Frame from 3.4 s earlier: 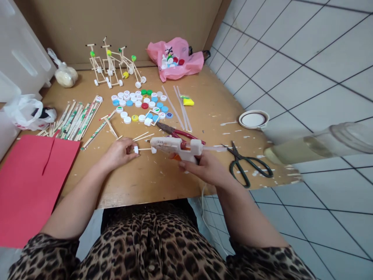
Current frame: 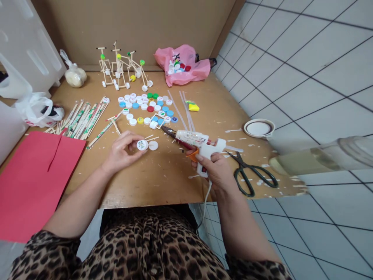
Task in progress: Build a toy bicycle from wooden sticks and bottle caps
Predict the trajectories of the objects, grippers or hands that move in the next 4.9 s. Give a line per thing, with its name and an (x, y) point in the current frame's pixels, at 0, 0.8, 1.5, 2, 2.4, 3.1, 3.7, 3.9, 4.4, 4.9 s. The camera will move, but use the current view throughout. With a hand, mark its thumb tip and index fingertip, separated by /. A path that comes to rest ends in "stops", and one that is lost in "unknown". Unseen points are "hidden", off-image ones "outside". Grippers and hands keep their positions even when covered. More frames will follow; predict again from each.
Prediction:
white hot glue gun: (202, 145) (221, 136) (227, 138) (227, 138) stops
stick axle with two white bottle-cap wheels: (147, 145) (151, 142) (137, 140) (138, 141) (147, 145) (152, 150) (147, 152) stops
left hand: (146, 146)/(145, 142) (143, 146)/(140, 136) (132, 140)/(134, 136) (134, 141)/(136, 137) (140, 145)/(141, 140) (147, 154)/(153, 150) (149, 153)/(151, 155) (149, 152)/(150, 154) stops
right hand: (191, 153)/(188, 155) (214, 136)/(218, 140) (216, 138)/(222, 141) (219, 146)/(225, 148) (171, 161)/(169, 140) (156, 155)/(149, 147) (150, 156)/(145, 150) (149, 156)/(146, 149) (147, 154)/(147, 152) (148, 157)/(145, 147)

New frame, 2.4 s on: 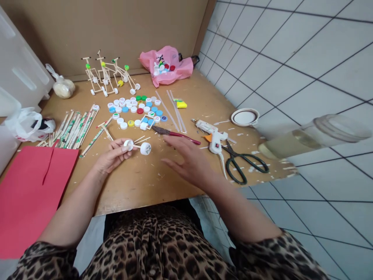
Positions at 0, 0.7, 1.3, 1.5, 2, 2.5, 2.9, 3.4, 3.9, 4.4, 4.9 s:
stick axle with two white bottle-cap wheels: (137, 146) (142, 150) (138, 153) (139, 153) (139, 152) (139, 152) (139, 153) stops
left hand: (130, 147)/(131, 143) (138, 155)/(143, 150) (140, 154)/(143, 155) (139, 153)/(142, 155) (140, 153)/(141, 155) (139, 153)/(140, 156) (140, 153)/(141, 157) (140, 154)/(141, 159) (141, 154)/(141, 158) (126, 159)/(127, 147) (129, 161)/(131, 154)
right hand: (161, 159)/(157, 139) (146, 154)/(138, 148) (141, 157)/(136, 151) (140, 157)/(137, 150) (139, 155)/(139, 153) (140, 158)/(137, 149) (141, 156)/(139, 153) (141, 158)/(141, 156) (144, 158)/(141, 153) (146, 158)/(143, 153) (144, 159)/(144, 148)

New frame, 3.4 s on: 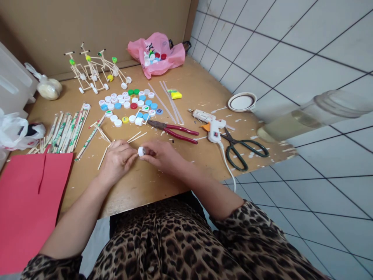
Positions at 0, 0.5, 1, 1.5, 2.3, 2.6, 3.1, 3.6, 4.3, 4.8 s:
white hot glue gun: (210, 122) (210, 122) (210, 122) (210, 122) (208, 122) (210, 123) (216, 114) (187, 122) (156, 127) (155, 135)
left hand: (137, 152)/(139, 156) (139, 151)/(139, 156) (124, 158)/(123, 145) (127, 159)/(129, 152) (128, 153)/(124, 149) (133, 161)/(128, 151) (132, 163)/(129, 153) (130, 160)/(127, 156) (130, 157)/(128, 153) (130, 155)/(128, 152)
right hand: (139, 155)/(139, 154) (141, 155)/(138, 150) (144, 154)/(141, 150) (143, 156)/(141, 145) (203, 120)/(204, 117) (205, 132)/(216, 129) (211, 128)/(225, 115) (194, 131)/(198, 129) (162, 138)/(161, 140) (160, 143)/(160, 146)

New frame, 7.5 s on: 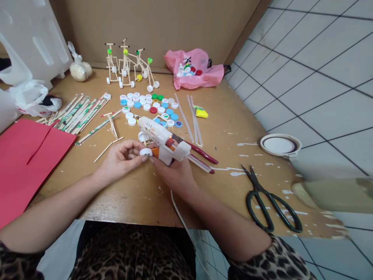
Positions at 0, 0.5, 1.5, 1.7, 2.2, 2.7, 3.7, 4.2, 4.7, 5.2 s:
white hot glue gun: (163, 139) (168, 139) (167, 140) (167, 140) (169, 138) (170, 137) (172, 135) (176, 133) (183, 134) (173, 138)
stick axle with two white bottle-cap wheels: (145, 147) (149, 146) (147, 145) (147, 146) (149, 147) (147, 154) (142, 159) (143, 154) (142, 153) (144, 151)
left hand: (150, 157)/(145, 151) (151, 158)/(147, 152) (151, 160)/(146, 154) (150, 160)/(147, 154) (152, 160)/(147, 153) (150, 164)/(147, 149) (132, 162)/(133, 156) (137, 159)/(135, 159) (138, 161)/(137, 156) (139, 158)/(134, 154)
right hand: (144, 154)/(147, 148) (147, 153)/(153, 146) (146, 154)/(150, 150) (147, 154)/(151, 149) (148, 153)/(150, 148) (149, 152)/(153, 147) (159, 150)/(161, 146) (159, 147)/(162, 143) (156, 150)/(163, 140) (152, 153)/(162, 146)

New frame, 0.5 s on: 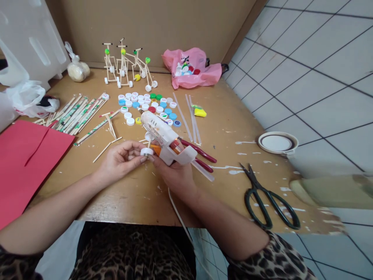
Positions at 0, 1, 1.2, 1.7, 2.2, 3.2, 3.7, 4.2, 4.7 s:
white hot glue gun: (166, 138) (165, 140) (165, 140) (167, 137) (169, 137) (171, 134) (175, 132) (182, 133) (172, 137)
stick axle with two white bottle-cap wheels: (148, 145) (146, 145) (146, 146) (148, 147) (146, 154) (141, 158) (142, 154) (141, 153) (143, 151)
left hand: (150, 158)/(146, 152) (149, 159)/(144, 153) (149, 159)/(145, 154) (151, 160)/(146, 152) (149, 163)/(146, 149) (131, 162)/(132, 156) (136, 159)/(134, 159) (137, 161)/(136, 156) (138, 157)/(133, 154)
right hand: (146, 153)/(152, 146) (145, 153)/(149, 149) (145, 154)/(150, 149) (146, 152)/(148, 147) (148, 152)/(152, 147) (158, 149)/(160, 145) (157, 146)/(161, 142) (155, 150)/(161, 140) (151, 152)/(160, 146)

